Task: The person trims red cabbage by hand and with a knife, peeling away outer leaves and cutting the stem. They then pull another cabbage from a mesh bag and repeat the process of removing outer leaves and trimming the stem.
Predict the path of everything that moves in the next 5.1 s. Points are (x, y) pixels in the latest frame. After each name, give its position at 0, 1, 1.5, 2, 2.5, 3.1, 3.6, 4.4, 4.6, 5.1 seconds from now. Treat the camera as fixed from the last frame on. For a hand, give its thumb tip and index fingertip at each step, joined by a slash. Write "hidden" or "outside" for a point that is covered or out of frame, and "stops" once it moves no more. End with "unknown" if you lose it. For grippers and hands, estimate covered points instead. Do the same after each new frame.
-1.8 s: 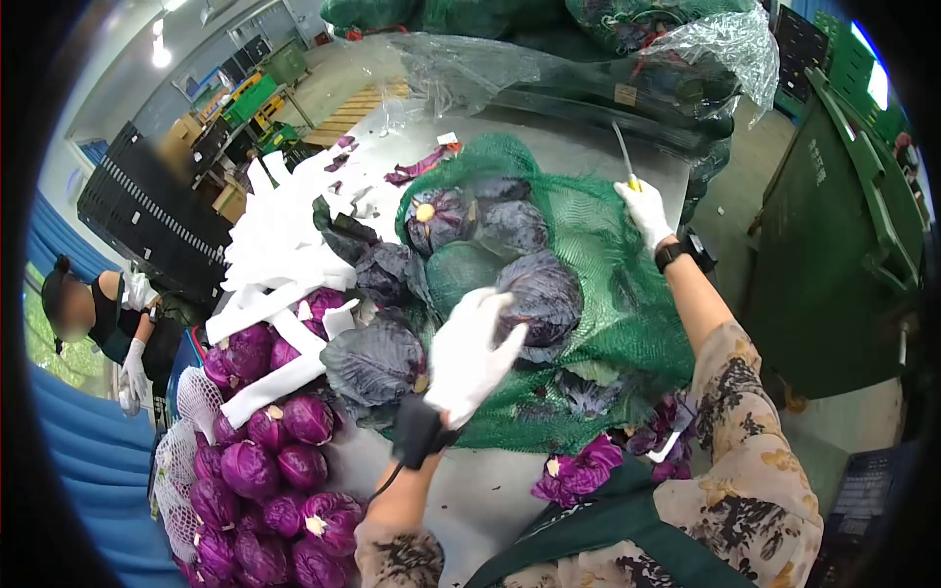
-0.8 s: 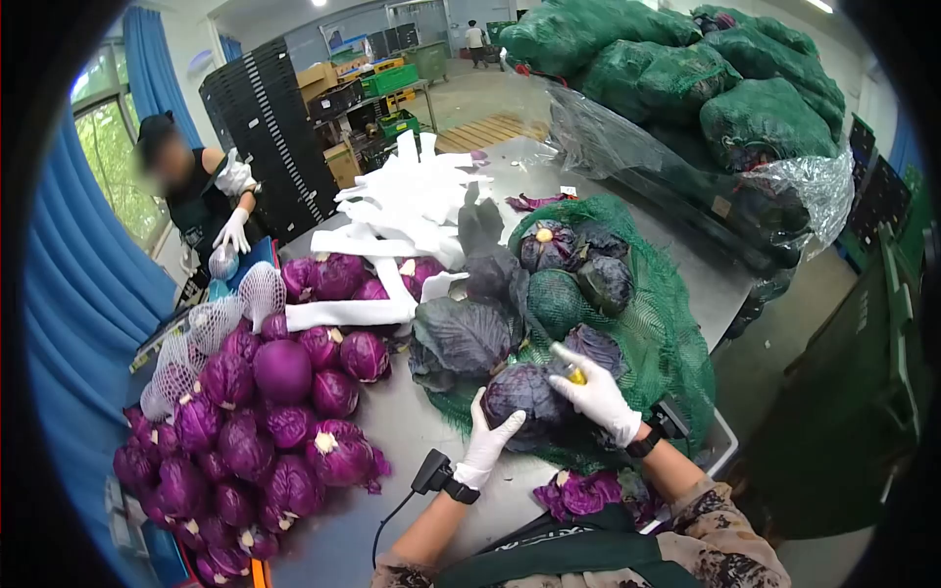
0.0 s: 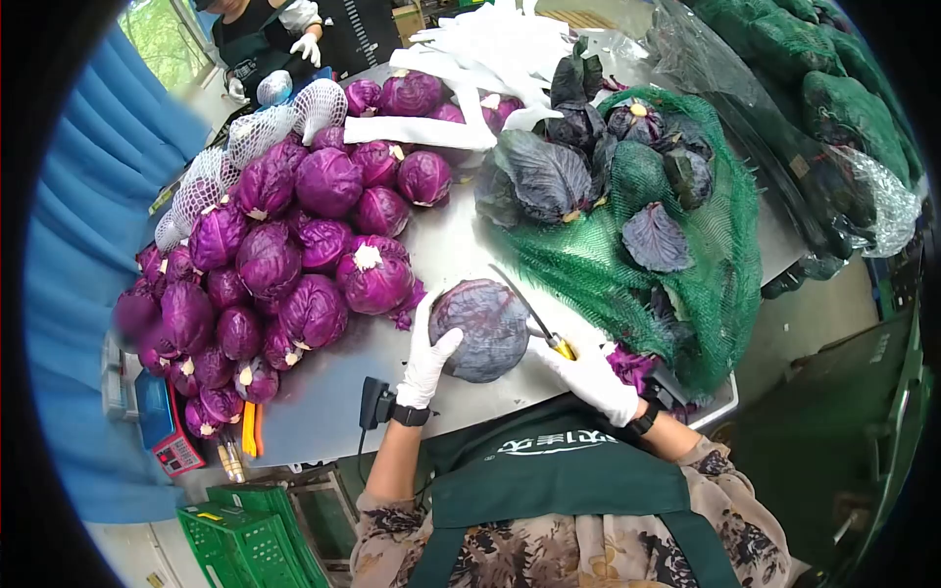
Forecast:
yellow-handled knife: (535, 316) (541, 312) (520, 316) (511, 311) (502, 308) (592, 270) (568, 308) (503, 310) (500, 301) (500, 311)
red cabbage: (479, 329) (489, 311) (489, 306) (494, 304) (473, 324) (493, 328) (498, 326) (495, 328) (494, 329) (486, 352)
cabbage stem end with dark leaves: hidden hidden hidden hidden hidden (592, 238) (568, 239) stops
left hand: (465, 333)/(445, 287) (490, 326)/(458, 287) (484, 325)/(465, 288) (482, 320)/(470, 286) (474, 342)/(426, 298) (485, 342)/(455, 298) (495, 332)/(469, 293) (498, 339)/(467, 297) (496, 341)/(464, 298) (486, 367)/(457, 306)
right hand: (538, 346)/(534, 308) (555, 332)/(557, 325) (542, 345)/(552, 335) (527, 333)/(534, 345) (515, 343)/(508, 322) (607, 289)/(598, 296) (587, 333)/(584, 314) (532, 338)/(531, 293) (532, 325)/(525, 292) (530, 313)/(513, 294)

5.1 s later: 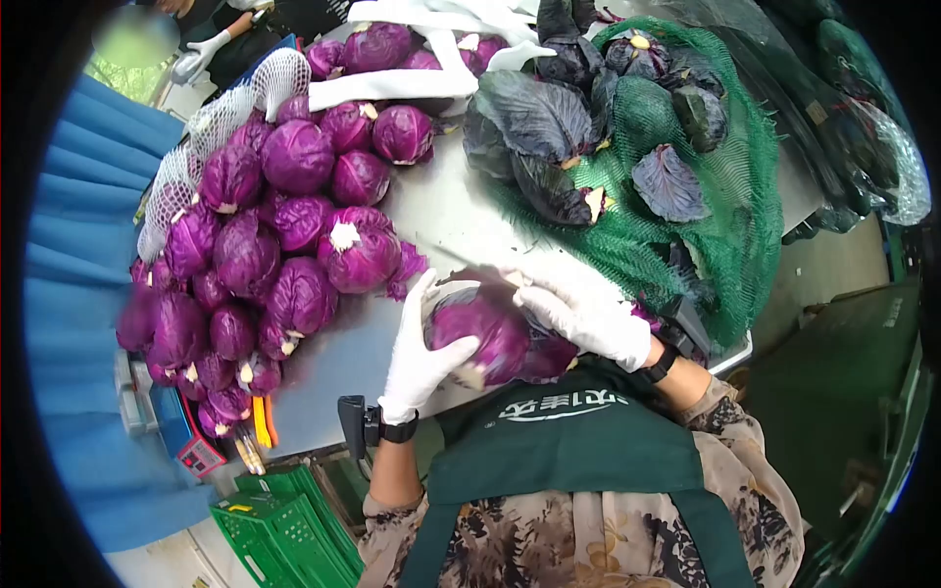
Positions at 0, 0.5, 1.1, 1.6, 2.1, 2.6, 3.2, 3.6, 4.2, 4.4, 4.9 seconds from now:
yellow-handled knife: (493, 287) (524, 253) (526, 272) (618, 196) (479, 288) (473, 300) (507, 233) (574, 200) (503, 254) (590, 199) (473, 293)
red cabbage: (479, 335) (479, 321) (523, 320) (522, 324) (464, 308) (466, 304) (466, 318) (461, 333) (503, 326) (471, 338) (469, 336)
purple cabbage leaf: (485, 279) (544, 261) (555, 241) (555, 241) (555, 241) (555, 241) (555, 241) hidden hidden hidden hidden
purple cabbage leaf: hidden hidden hidden hidden hidden hidden (504, 262) (544, 221) (547, 240) stops
left hand: (482, 347)/(446, 279) (448, 306)/(448, 286) (543, 353)/(501, 280) (541, 356)/(492, 288) (470, 329)/(415, 282) (484, 327)/(425, 281) (473, 346)/(419, 294) (469, 337)/(414, 292) (528, 357)/(470, 282) (490, 358)/(434, 300) (492, 358)/(431, 303)
right hand: (526, 289)/(506, 264) (531, 301)/(544, 225) (556, 314)/(543, 265) (615, 239)/(615, 223) (517, 317)/(504, 270) (505, 326)/(500, 264) (530, 276)/(513, 262) (562, 244)/(552, 230) (535, 282)/(535, 264) (589, 243)/(594, 224) (500, 347)/(498, 292)

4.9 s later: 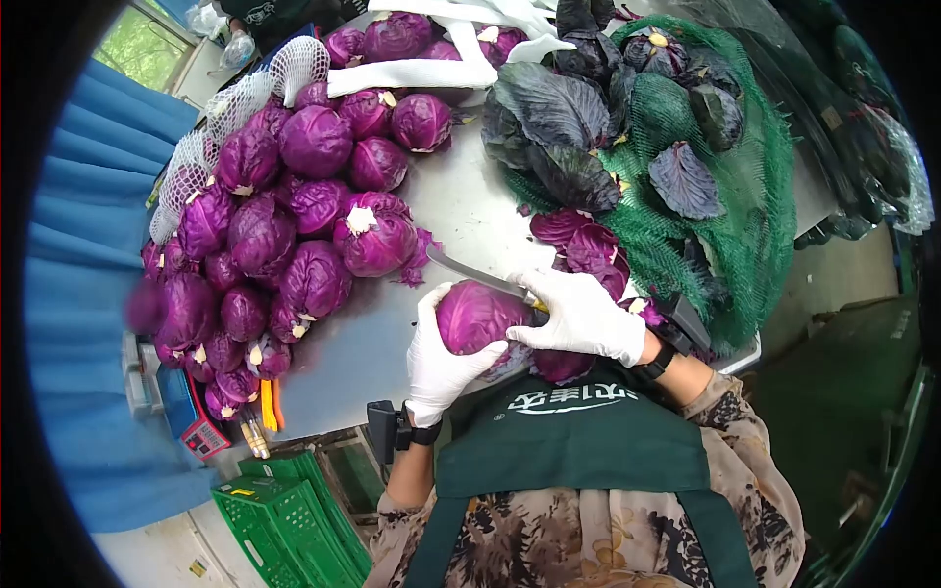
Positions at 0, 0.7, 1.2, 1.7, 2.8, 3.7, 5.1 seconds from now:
yellow-handled knife: (488, 279) (504, 275) (578, 236) (525, 241) (561, 200) (515, 252) (572, 233)
red cabbage: (482, 322) (503, 328) (474, 327) (503, 288) (494, 294) (530, 313) (533, 305)
purple cabbage leaf: hidden hidden hidden hidden (540, 235) (470, 219) (470, 219)
left hand: (505, 346)/(445, 288) (527, 358)/(469, 289) (485, 338)/(440, 288) (504, 331)/(448, 258) (516, 343)/(455, 275) (542, 357)/(513, 292) (544, 353)/(512, 282)
right hand: (513, 334)/(513, 280) (520, 324)/(522, 280) (588, 276)/(586, 258) (528, 304)/(536, 244) (578, 220)/(565, 211) (537, 298)/(536, 251) (579, 248)/(576, 232)

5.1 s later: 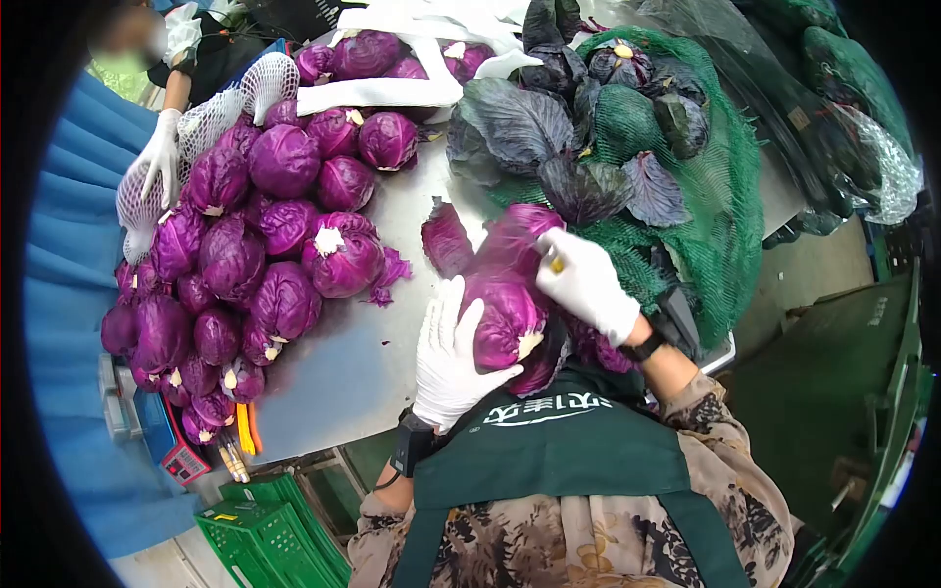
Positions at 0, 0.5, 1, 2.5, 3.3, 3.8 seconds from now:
yellow-handled knife: (538, 247) (472, 294) (457, 311) (444, 288) (437, 295) (503, 221)
red cabbage: (501, 320) (451, 312) (450, 309) (472, 324) (463, 335) (455, 341)
large purple cabbage leaf: (515, 243) (478, 236) stops
left hand: (515, 367)/(479, 298) (480, 355)/(406, 287) (487, 342)/(403, 289) (492, 356)/(436, 289) (478, 342)/(429, 294) (475, 365)/(415, 308)
right hand: (545, 262)/(542, 246) (507, 318)/(499, 268) (492, 336)/(485, 279) (482, 320)/(478, 282) (463, 339)/(479, 296) (502, 265)/(514, 204)

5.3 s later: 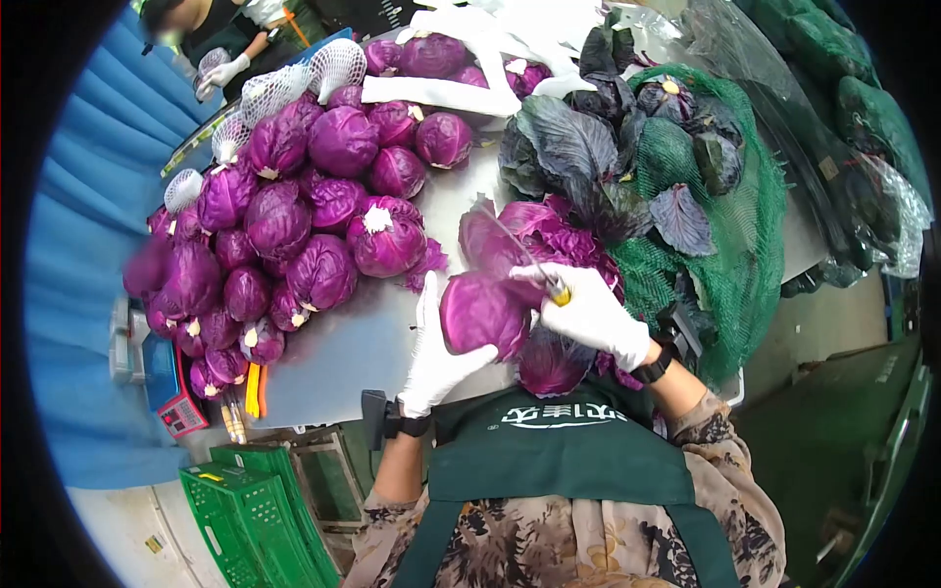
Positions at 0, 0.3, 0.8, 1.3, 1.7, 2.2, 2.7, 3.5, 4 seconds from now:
yellow-handled knife: (529, 257) (570, 205) (467, 295) (542, 222) (507, 297) (514, 258) (584, 243) (546, 210) (513, 224)
red cabbage: (484, 315) (471, 334) (496, 336) (492, 341) (461, 328) (480, 320) (456, 298) (420, 283) (470, 275)
large purple cabbage leaf: (518, 272) (540, 264) (533, 242) stops
left hand: (491, 345)/(428, 275) (487, 352)/(443, 298) (522, 368)/(466, 299) (515, 385)/(463, 298) (448, 342)/(431, 296) unknown
right hand: (541, 313)/(513, 276) (568, 261)/(554, 229) (499, 334)/(503, 296) (564, 258)/(561, 236) (508, 341)/(495, 287) (532, 316)/(521, 290) (583, 302)/(583, 289) (539, 272)/(541, 256) (511, 257)/(501, 243)

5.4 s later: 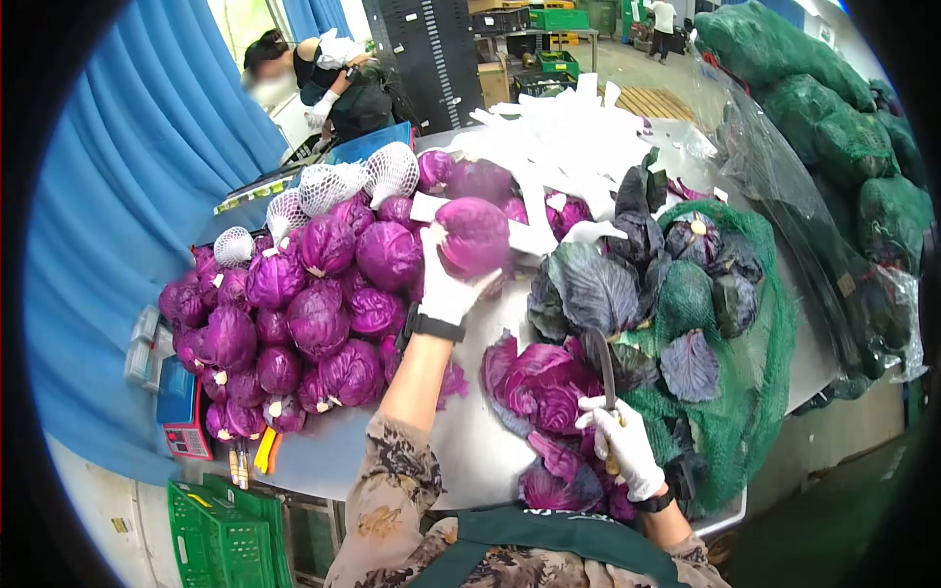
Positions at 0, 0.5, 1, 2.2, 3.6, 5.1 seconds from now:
yellow-handled knife: (607, 385) (600, 379) (615, 399) (579, 458) (596, 336) (550, 437)
red cabbage: (472, 237) (437, 184) stops
red cabbage: (588, 290) (588, 290) (588, 290) (587, 296) (497, 437) (510, 432)
large gray-green cabbage leaf: (594, 287) (594, 287) (594, 287) (590, 293) (573, 351) (601, 346)
left hand: (448, 230)/(444, 215) (451, 229)/(456, 208) (513, 246)/(516, 230) (580, 299)/(588, 283) (511, 446)/(489, 405) (515, 453)/(489, 396)
right hand: (596, 412)/(585, 404) (591, 413)/(581, 404) (602, 425)/(589, 418) (589, 488)/(573, 481) (590, 380)/(597, 377) (556, 462)/(568, 457)

